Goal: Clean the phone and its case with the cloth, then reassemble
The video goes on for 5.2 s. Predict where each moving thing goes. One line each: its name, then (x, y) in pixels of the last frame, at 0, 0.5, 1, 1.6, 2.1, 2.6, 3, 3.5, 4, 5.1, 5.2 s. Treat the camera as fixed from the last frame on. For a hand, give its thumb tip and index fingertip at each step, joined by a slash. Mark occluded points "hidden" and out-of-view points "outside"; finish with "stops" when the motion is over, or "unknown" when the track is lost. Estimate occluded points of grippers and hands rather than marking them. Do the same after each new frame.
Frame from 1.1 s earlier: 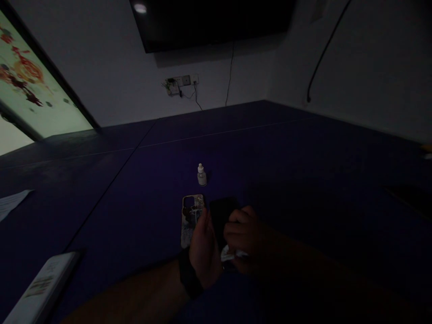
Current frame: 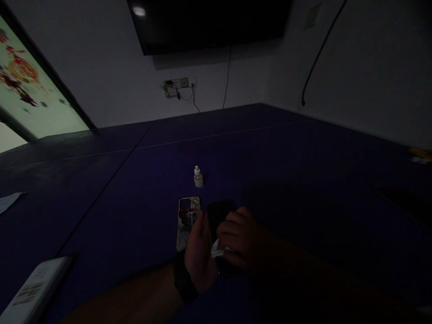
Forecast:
black smartphone: (223, 234) (223, 236) (224, 236) (224, 236) (225, 237) stops
white cleaning cloth: (219, 250) (221, 242) (221, 245) (216, 233) (221, 217) (219, 226) (218, 209) (216, 214) (209, 221) (218, 211) (219, 213)
left hand: (207, 211)/(220, 213) (207, 210)/(221, 212) (207, 209)/(220, 214) (204, 209)/(217, 218) (205, 208)/(226, 207) (205, 209)/(222, 217) (204, 209)/(223, 205) (203, 209)/(221, 209) (204, 209)/(221, 210) (207, 208)/(227, 206) (206, 208)/(227, 208)
right hand: (222, 250)/(224, 248) (221, 249)/(221, 248) (225, 256)/(215, 249) (224, 237)/(216, 236) (231, 228)/(216, 216) (223, 240)/(220, 230) (225, 248)/(215, 212) (225, 250)/(213, 219) (219, 264)/(207, 219) (225, 229)/(212, 213) (226, 229)/(213, 217)

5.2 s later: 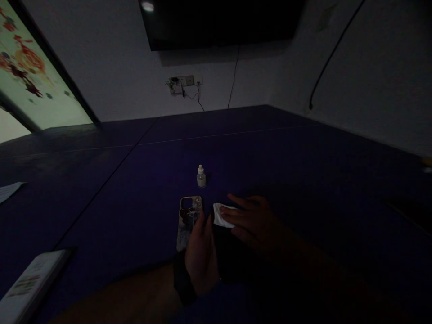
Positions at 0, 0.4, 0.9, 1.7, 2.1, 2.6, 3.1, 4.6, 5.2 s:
white cleaning cloth: (221, 215) (220, 208) (222, 210) (217, 222) (228, 213) (232, 209) (230, 208) (222, 212) (225, 221)
right hand: (228, 232)/(215, 219) (227, 231)/(217, 211) (230, 228)/(219, 212) (229, 246)/(215, 224) (234, 228)/(225, 219) (237, 220)/(231, 213) (236, 223)/(229, 214) (229, 240)/(221, 218) (228, 244)/(222, 225)

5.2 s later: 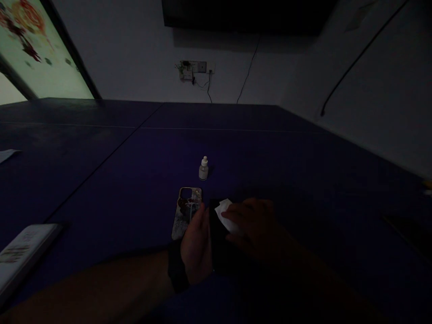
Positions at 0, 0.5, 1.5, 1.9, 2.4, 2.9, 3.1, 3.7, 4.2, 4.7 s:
white cleaning cloth: (225, 215) (222, 217) (223, 217) (220, 226) (220, 232) (222, 230) (235, 231) (232, 245) (230, 249) (232, 252)
right hand: (225, 238)/(221, 219) (224, 242)/(218, 222) (227, 237)/(221, 222) (225, 248)/(218, 229) (224, 256)/(220, 237) (228, 243)/(226, 241) (231, 239)/(237, 246) (227, 260)/(235, 263) (228, 267)/(237, 267) (229, 271)/(235, 271)

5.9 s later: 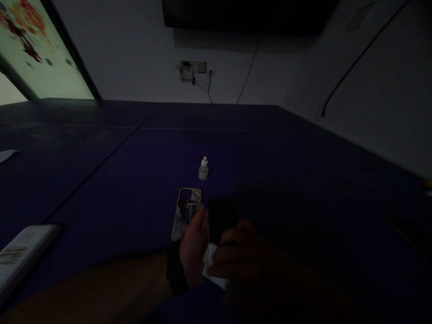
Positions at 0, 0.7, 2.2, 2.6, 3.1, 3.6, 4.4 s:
white cleaning cloth: (213, 265) (232, 238) (227, 242) (219, 253) (216, 248) (222, 236) (214, 261)
left hand: (208, 205)/(227, 217) (209, 203)/(230, 208) (208, 203)/(228, 209) (208, 204)/(229, 212) (209, 204)/(224, 221) (209, 203)/(227, 214) (207, 204)/(227, 214)
right hand: (221, 297)/(212, 279) (229, 252)/(237, 256) (229, 258)/(237, 262) (225, 274)/(230, 270) (222, 279)/(220, 267) (224, 261)/(222, 255) (222, 292)/(219, 277)

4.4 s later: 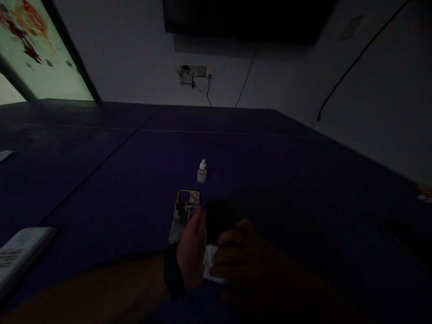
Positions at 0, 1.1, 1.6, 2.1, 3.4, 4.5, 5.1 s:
white cleaning cloth: (212, 264) (219, 247) (211, 249) (211, 236) (220, 208) (222, 230) (231, 231)
left hand: (205, 207)/(225, 217) (207, 207)/(221, 220) (207, 207)/(218, 223) (206, 207)/(221, 218) (207, 206)/(232, 206) (208, 205)/(229, 208) (206, 206)/(226, 206)
right hand: (220, 295)/(216, 280) (220, 273)/(215, 261) (217, 287)/(206, 258) (216, 275)/(206, 241) (223, 238)/(218, 213) (229, 243)/(225, 241) (231, 250)/(232, 249)

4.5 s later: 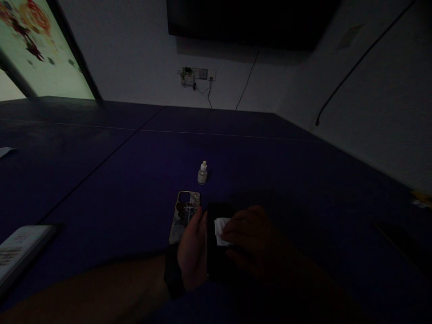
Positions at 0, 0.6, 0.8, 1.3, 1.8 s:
white cleaning cloth: (221, 231) (230, 232) (223, 246) (229, 250) (226, 248)
right hand: (229, 244)/(224, 242) (231, 251)/(231, 250) (228, 259)/(227, 258) (229, 262)/(235, 267) (236, 269)/(222, 251)

